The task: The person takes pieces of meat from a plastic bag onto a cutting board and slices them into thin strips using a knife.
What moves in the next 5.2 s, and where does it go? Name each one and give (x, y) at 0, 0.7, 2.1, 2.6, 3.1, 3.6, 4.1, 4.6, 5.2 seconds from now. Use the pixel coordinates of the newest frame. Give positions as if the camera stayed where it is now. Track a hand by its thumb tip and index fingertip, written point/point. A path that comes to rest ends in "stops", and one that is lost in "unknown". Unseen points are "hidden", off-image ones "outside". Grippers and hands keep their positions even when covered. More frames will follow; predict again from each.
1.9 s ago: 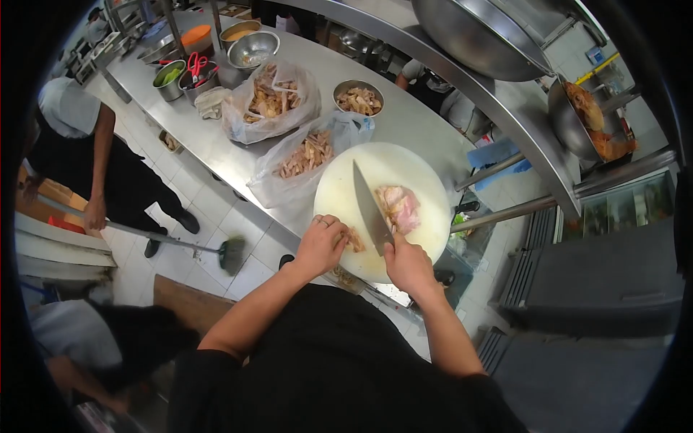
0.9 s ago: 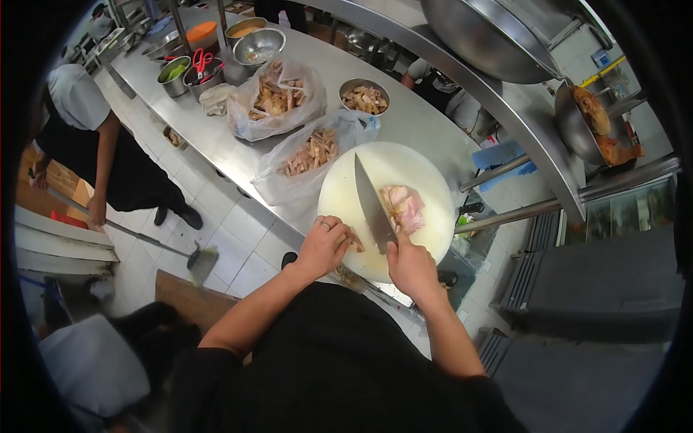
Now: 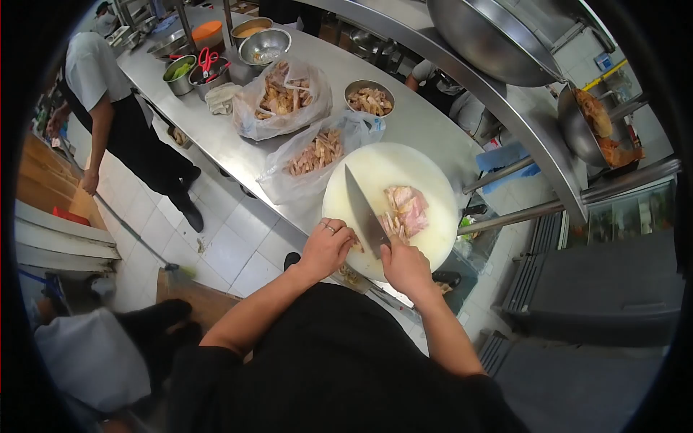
large steel kitchen knife: (366, 216) (436, 220) (384, 231) (451, 261) (403, 217) (394, 211) (393, 207) (392, 205) (375, 219)
pale pink chunk of meat: (413, 218) (413, 218) (413, 218) (404, 204) (370, 233) (363, 235) stops
left hand: (349, 242)/(351, 235) (390, 245)/(385, 220) (364, 148)/(367, 134) (405, 238)/(410, 219) (360, 241)/(367, 221) (353, 240)/(354, 220) (346, 241)/(347, 225) (346, 240)/(346, 225) (353, 238)/(350, 224)
right hand: (384, 249)/(393, 246) (438, 254)/(439, 258) (387, 259)/(384, 264) (439, 291)/(437, 288) (412, 263)/(421, 259) (403, 253)/(413, 254) (399, 254)/(409, 256) (397, 255)/(406, 253) (391, 253)/(399, 253)

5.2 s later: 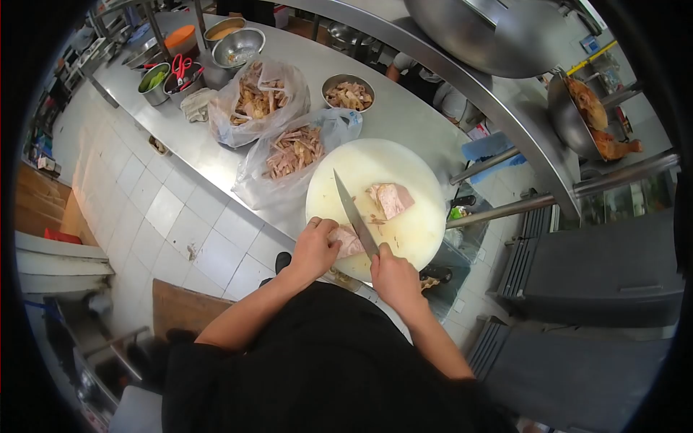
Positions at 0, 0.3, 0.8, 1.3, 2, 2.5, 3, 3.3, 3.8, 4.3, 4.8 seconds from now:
large steel kitchen knife: (358, 222) (378, 206) (369, 204) (368, 205) (353, 219) (349, 221) (352, 209) (364, 213) (351, 219) (340, 222) (339, 222)
left hand: (338, 242)/(334, 227) (338, 241)/(335, 227) (337, 241)/(334, 228) (338, 247)/(335, 230) (340, 259)/(340, 243) (340, 256)/(340, 245) (341, 257)/(339, 248) (340, 255)/(339, 248) stops
right hand: (378, 256)/(386, 255) (391, 252)/(400, 251) (383, 252)/(392, 250) (386, 253)/(394, 254) (372, 253)/(380, 250) (371, 254)/(379, 248) (371, 255)/(380, 248) (380, 244)/(387, 239) (371, 247)/(379, 242) (362, 254)/(371, 252) (360, 254)/(370, 252)

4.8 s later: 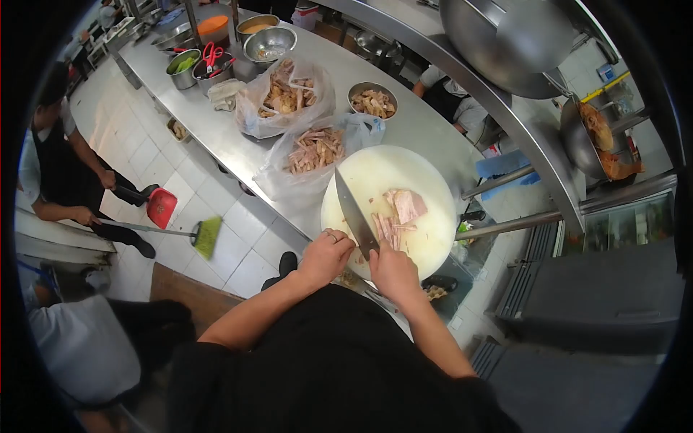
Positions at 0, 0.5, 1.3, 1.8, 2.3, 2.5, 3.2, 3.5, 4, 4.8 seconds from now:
large steel kitchen knife: (356, 221) (358, 222) (446, 260) (430, 271) (388, 269) (367, 222) (442, 252) (435, 247) (422, 219) (410, 218)
bunch of thin pink meat strips: (389, 231) (389, 231) (389, 231) (398, 240) (393, 228) (373, 176) hidden hidden hidden hidden
pink chunk of meat with browned skin: (406, 206) (406, 206) (406, 206) (406, 206) (406, 206) (406, 206) (406, 198) (404, 230) (399, 231) (396, 235)
left hand: (349, 250)/(350, 248) (346, 250)/(347, 247) (380, 260)/(374, 209) (400, 265)/(399, 216) (400, 242)/(400, 229) (382, 185)/(381, 175) (398, 211)/(402, 197) (390, 240)/(397, 226) (387, 236)/(391, 223) (385, 236)/(388, 224)
right hand: (373, 253)/(383, 253) (375, 254)/(384, 256) (458, 302)/(463, 295) (441, 298)/(440, 300) (389, 289)/(386, 287) (370, 242)/(369, 242) (429, 286)/(431, 286) (436, 279)/(444, 279) (432, 247)/(438, 247) (423, 251)/(430, 248)

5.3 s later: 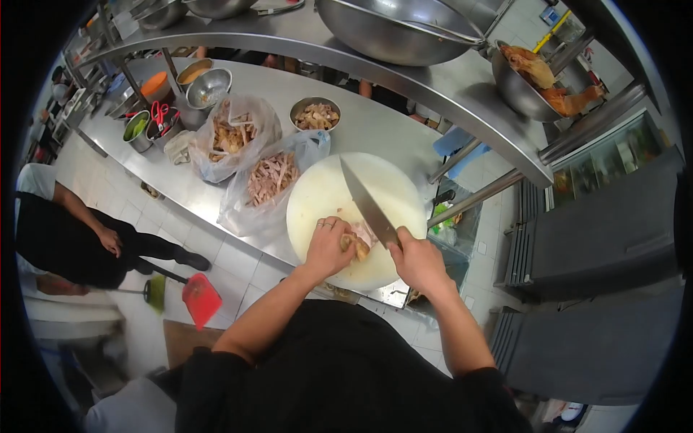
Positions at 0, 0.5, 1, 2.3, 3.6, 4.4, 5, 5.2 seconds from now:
large steel kitchen knife: (371, 212) (362, 209) (364, 226) (378, 221) (414, 220) (365, 245) (383, 255) (406, 239)
pink chunk of meat with browned skin: (360, 239) (356, 243) (356, 244) (356, 250) (324, 206) stops
left hand: (351, 243)/(348, 230) (352, 245)/(346, 231) (363, 255)/(357, 246) (358, 257)/(358, 242) (333, 239)/(341, 225) (333, 257)/(334, 253) (353, 266)/(352, 258) (365, 251)/(365, 228)
right hand: (390, 246)/(399, 241) (383, 252)/(391, 247) (382, 260)/(393, 256) (390, 248)/(398, 247) (421, 250)/(428, 252) (390, 286)/(399, 282) (403, 277)/(405, 283) (415, 263)/(412, 270)

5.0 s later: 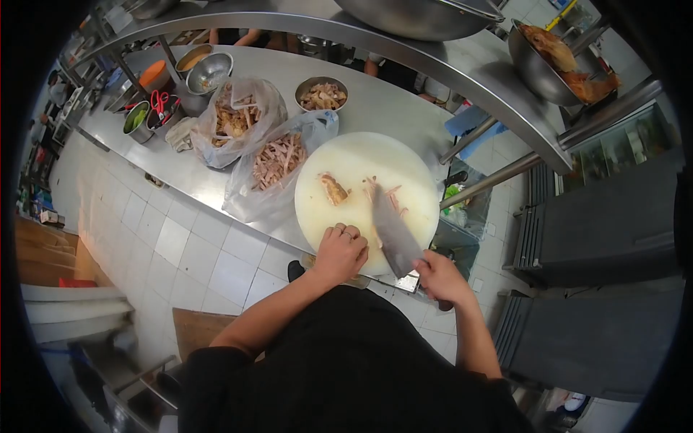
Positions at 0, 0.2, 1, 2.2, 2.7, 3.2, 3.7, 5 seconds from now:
large steel kitchen knife: (395, 238) (419, 222) (415, 228) (392, 199) (394, 196) (395, 195) (393, 198) (376, 189)
pink chunk of meat with browned skin: (335, 188) (335, 188) (335, 188) (236, 135) hidden hidden hidden hidden
bunch of thin pink meat strips: (384, 198) (384, 198) (407, 204) hidden hidden hidden hidden hidden
left hand: (364, 250)/(363, 242) (377, 235)/(377, 211) (417, 212)/(414, 191) (228, 142)/(231, 141) (234, 97)/(236, 95) (231, 96)/(229, 94) (196, 93)/(195, 88) (355, 218)/(354, 208)
right hand: (416, 262)/(418, 268) (428, 247)/(425, 255) (412, 246)/(410, 252) (394, 222)/(391, 228) (394, 220)/(391, 228) (395, 220)/(391, 228) (390, 222)/(389, 224) (392, 237)/(403, 235)

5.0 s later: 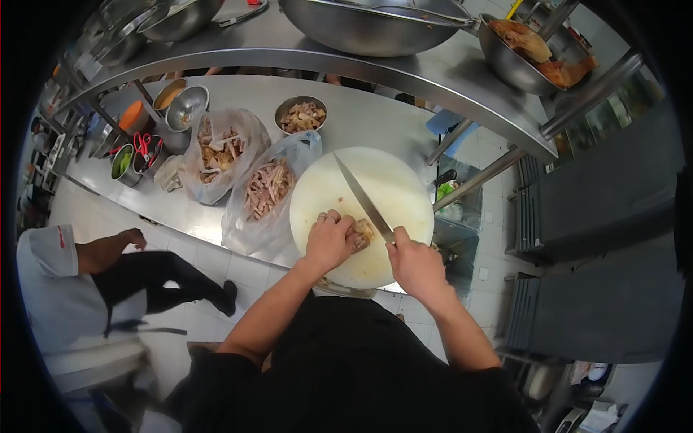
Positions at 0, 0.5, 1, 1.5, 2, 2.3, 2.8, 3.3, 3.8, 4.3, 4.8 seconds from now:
large steel kitchen knife: (368, 206) (369, 217) (367, 208) (365, 221) (367, 209) (363, 221) (358, 234) (360, 231) (361, 236) (358, 236) (362, 223)
brownish chunk of meat: (358, 234) (358, 236) (356, 237) (354, 239) (354, 239) (353, 243) stops
left hand: (352, 236)/(350, 226) (344, 237)/(347, 227) (344, 238)/(343, 229) (342, 239)/(343, 230) (340, 239)/(339, 233) (340, 241)/(339, 235) (340, 246)/(346, 235) (340, 245)/(347, 234) (340, 246)/(345, 236) stops
right hand: (390, 250)/(400, 246) (392, 249)/(402, 244) (386, 250)/(396, 246) (387, 251)/(396, 246) (386, 250)/(396, 246) (382, 251)/(392, 247) (386, 266)/(397, 261) (389, 259)/(399, 256) (388, 264)/(399, 261) (387, 263)/(398, 259) (385, 252)/(396, 251)

